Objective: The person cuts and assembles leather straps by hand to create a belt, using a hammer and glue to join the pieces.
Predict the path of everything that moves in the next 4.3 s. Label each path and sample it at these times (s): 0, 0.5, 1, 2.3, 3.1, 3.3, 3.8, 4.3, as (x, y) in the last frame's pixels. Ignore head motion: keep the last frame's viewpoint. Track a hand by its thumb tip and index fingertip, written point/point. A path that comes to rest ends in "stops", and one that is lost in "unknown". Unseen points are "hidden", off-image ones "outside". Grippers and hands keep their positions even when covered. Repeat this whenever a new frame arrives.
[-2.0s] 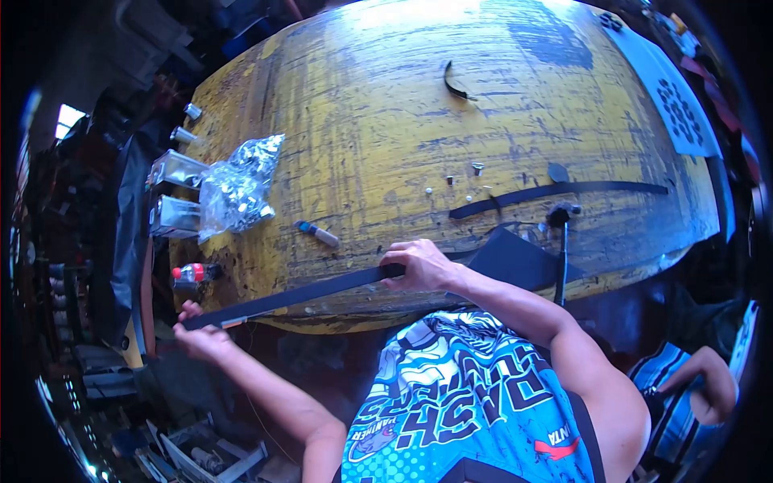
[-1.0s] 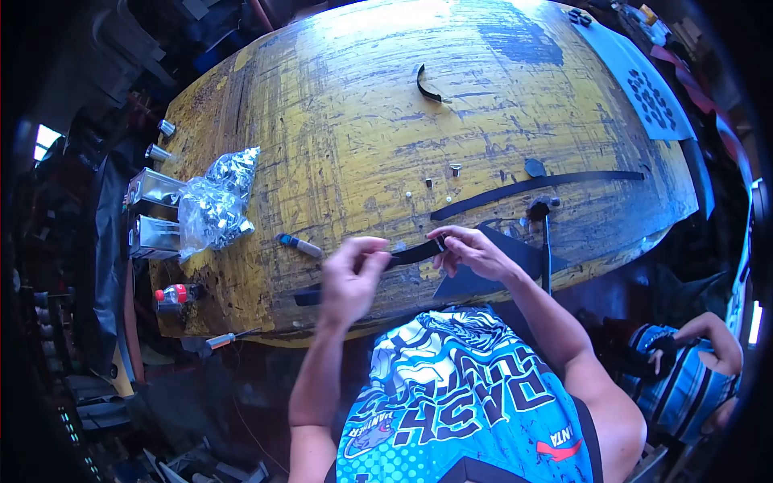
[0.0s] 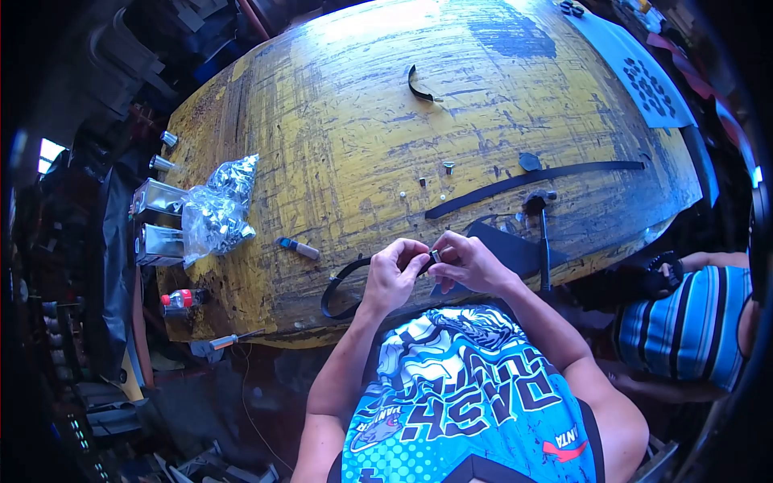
black leather strap with metal slider: (326, 299) (325, 298) (324, 298) (329, 299) (332, 285) (455, 269) (399, 196) (417, 187)
left hand: (423, 255)/(424, 252) (420, 250)/(421, 245) (421, 251)/(417, 245) (424, 250)/(420, 242) (448, 275)/(436, 259) (442, 282)/(427, 268) (388, 219)/(378, 199) (379, 228)/(368, 210)
right hand: (431, 267)/(436, 257) (434, 258)/(431, 253) (429, 262)/(436, 254) (430, 268)/(428, 250) (517, 213)/(519, 201) (573, 182)/(576, 168) (539, 92)/(535, 80) (592, 81)/(588, 69)

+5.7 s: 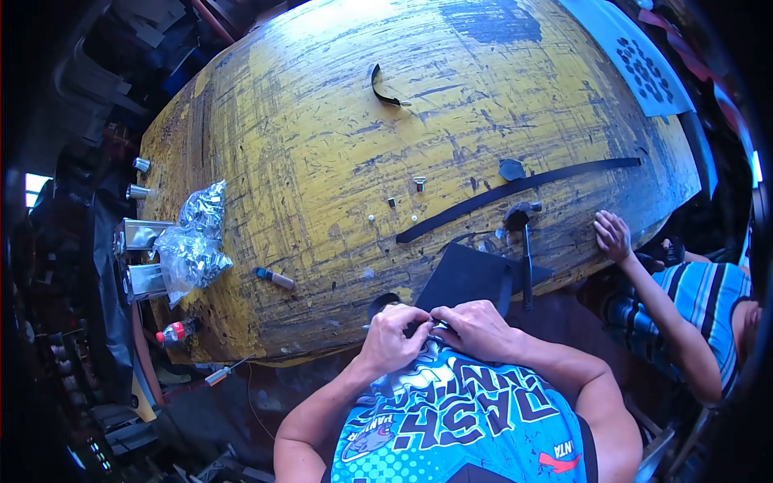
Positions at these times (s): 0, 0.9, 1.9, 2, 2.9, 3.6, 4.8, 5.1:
black leather strap with metal slider: (386, 302) (500, 138) stops
black leather strap with metal slider: (517, 186) (517, 186) (496, 223) (498, 228) (448, 279) (431, 292) (286, 335) (274, 331)
small metal buckle loop: (419, 184) hidden hidden hidden (324, 314) hidden hidden hidden
left hand: (430, 324)/(426, 318) (425, 176)/(412, 163) (424, 184)/(409, 175) (426, 184)/(412, 172) (318, 334)/(311, 317) (295, 350)/(290, 329) (160, 380)/(168, 373) (133, 383)/(140, 379)
right hand: (437, 329)/(443, 321) (534, 123)/(532, 113) (395, 326)/(392, 298) (395, 323)/(397, 301) (312, 326)/(317, 329) (296, 346)/(294, 336) (285, 357)/(281, 344) (306, 337)/(299, 324)

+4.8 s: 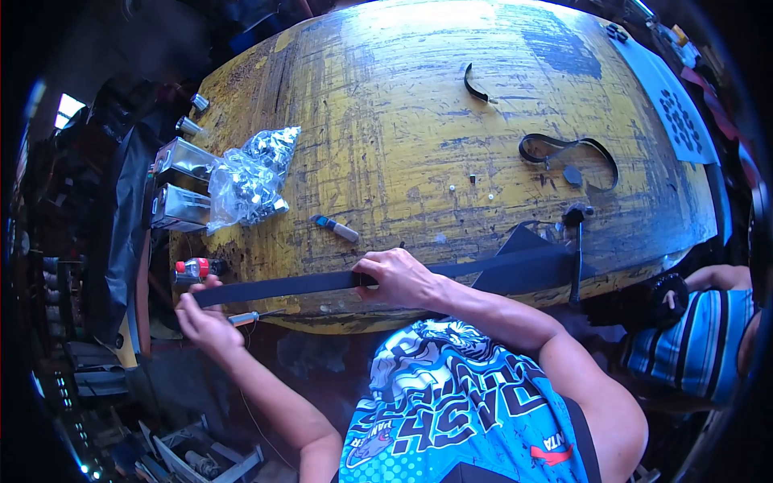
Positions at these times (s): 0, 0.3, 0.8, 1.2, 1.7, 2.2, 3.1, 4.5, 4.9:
black leather strap with metal slider: (350, 279) (328, 279) (297, 286) (291, 271) (282, 276) (297, 284) (298, 293) (320, 289) (320, 290)
small metal buckle loop: hidden hidden (326, 287) (322, 279) (298, 277) hidden hidden (315, 285) (315, 284)
left hand: (183, 294)/(196, 288) (137, 300)/(148, 296) (125, 262)/(141, 259) (117, 237)/(122, 232) (104, 221)/(105, 210) (380, 260)/(381, 250) (410, 277)/(413, 266) (425, 296)/(421, 271) (417, 297)/(419, 275)
right hand: (363, 290)/(362, 275) (375, 284)/(369, 269) (427, 309)/(425, 273) (440, 304)/(442, 285) (454, 285)/(453, 278) (422, 281)/(428, 269) (410, 289)/(415, 271) (432, 276)/(429, 278) (427, 281)/(425, 280)

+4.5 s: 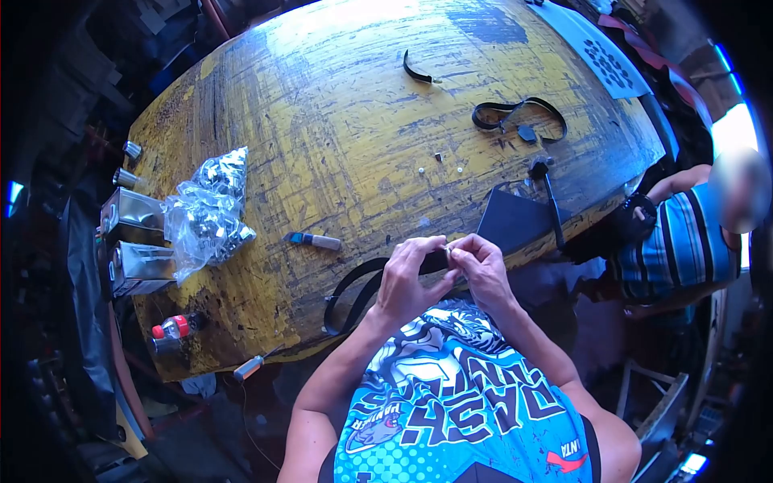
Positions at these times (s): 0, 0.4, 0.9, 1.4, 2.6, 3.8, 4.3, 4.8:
black leather strap with metal slider: (331, 304) (331, 304) (331, 302) (338, 291) (425, 249) (425, 240) (481, 240) (523, 215)
left hand: (452, 271)/(444, 246) (445, 275)/(442, 251) (437, 270)/(429, 247) (425, 270)/(422, 259) (422, 266)/(410, 249) (446, 253)/(432, 241) (478, 245)/(472, 238) (500, 236)/(492, 223)
right hand: (451, 250)/(448, 253) (450, 256)/(446, 255) (446, 255)/(447, 255) (436, 265)/(439, 260) (516, 186)/(516, 192) (450, 244)/(445, 233) (493, 244)/(492, 235) (558, 199)/(558, 204)

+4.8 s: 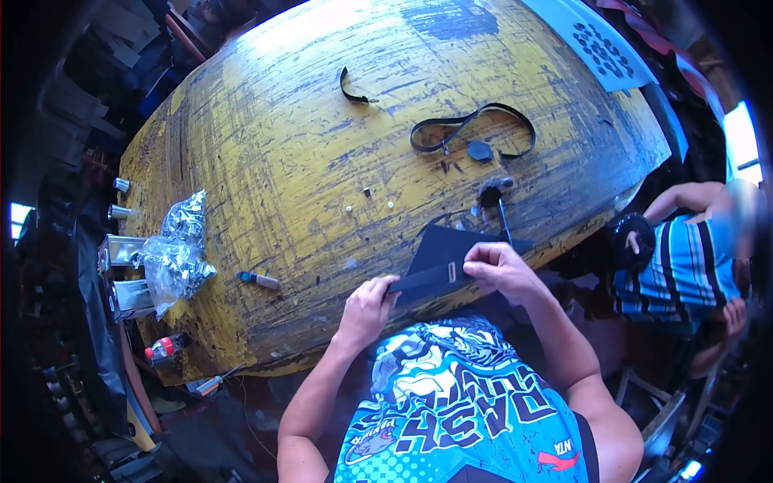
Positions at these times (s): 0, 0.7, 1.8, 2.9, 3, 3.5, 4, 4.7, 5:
black leather strap with metal slider: (423, 279) (369, 308) (416, 241) (392, 228) (396, 236) (412, 314) (400, 303) (387, 319) (378, 346)
small metal buckle loop: hidden hidden (360, 271) (346, 264) (351, 267) (405, 346) hidden hidden hidden
left hand: (400, 297)/(395, 282) (360, 295)/(352, 291) (460, 313)/(455, 304) (453, 304)/(445, 297) (453, 305)/(445, 297) (416, 309)/(386, 303) (382, 362)/(368, 369) (400, 322)/(399, 308) (367, 325)/(370, 313)
right hand: (464, 264)/(466, 268) (386, 331)/(388, 331) (454, 233)/(446, 223) (441, 246)/(407, 218) (441, 251)/(404, 228) (425, 300)/(399, 310) (453, 217)/(445, 213) (406, 273)/(390, 266) (465, 227)/(471, 205)

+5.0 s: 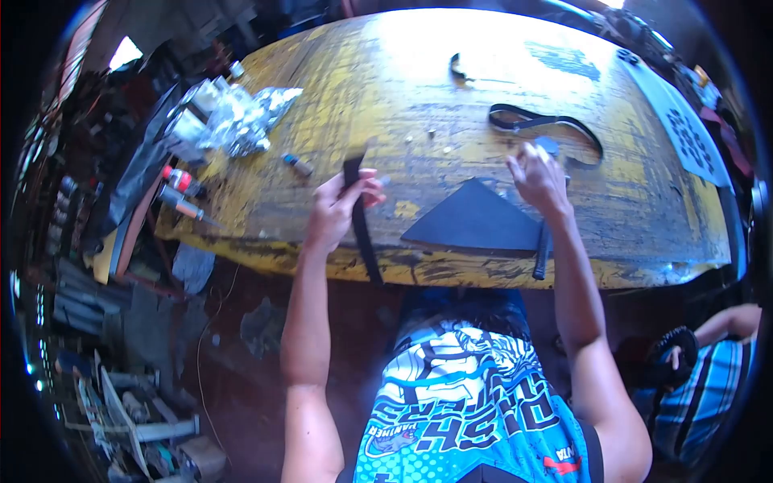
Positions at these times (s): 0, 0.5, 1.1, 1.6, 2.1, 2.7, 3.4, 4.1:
black leather strap with metal slider: (359, 217) (369, 214) (410, 205) stops
black-handled claw hammer: (542, 242) (576, 201) (596, 207) stops
black pentagonal leather patch: hidden (546, 205) (546, 205) (546, 204) (476, 219) (512, 163) stops
black pentagonal leather patch: (546, 145) (546, 145) (546, 145) (546, 145) (546, 145) (546, 145) (545, 145) (499, 210)
left hand: (362, 178)/(374, 173) (369, 191)/(381, 198) (415, 195)/(421, 198) stops
right hand: (506, 160)/(519, 151) (582, 221)/(588, 207) (545, 144)/(553, 140) (549, 190)/(555, 186) (492, 209)/(492, 204) (533, 151)/(538, 146) (545, 150)/(550, 141) (498, 215)/(498, 196)

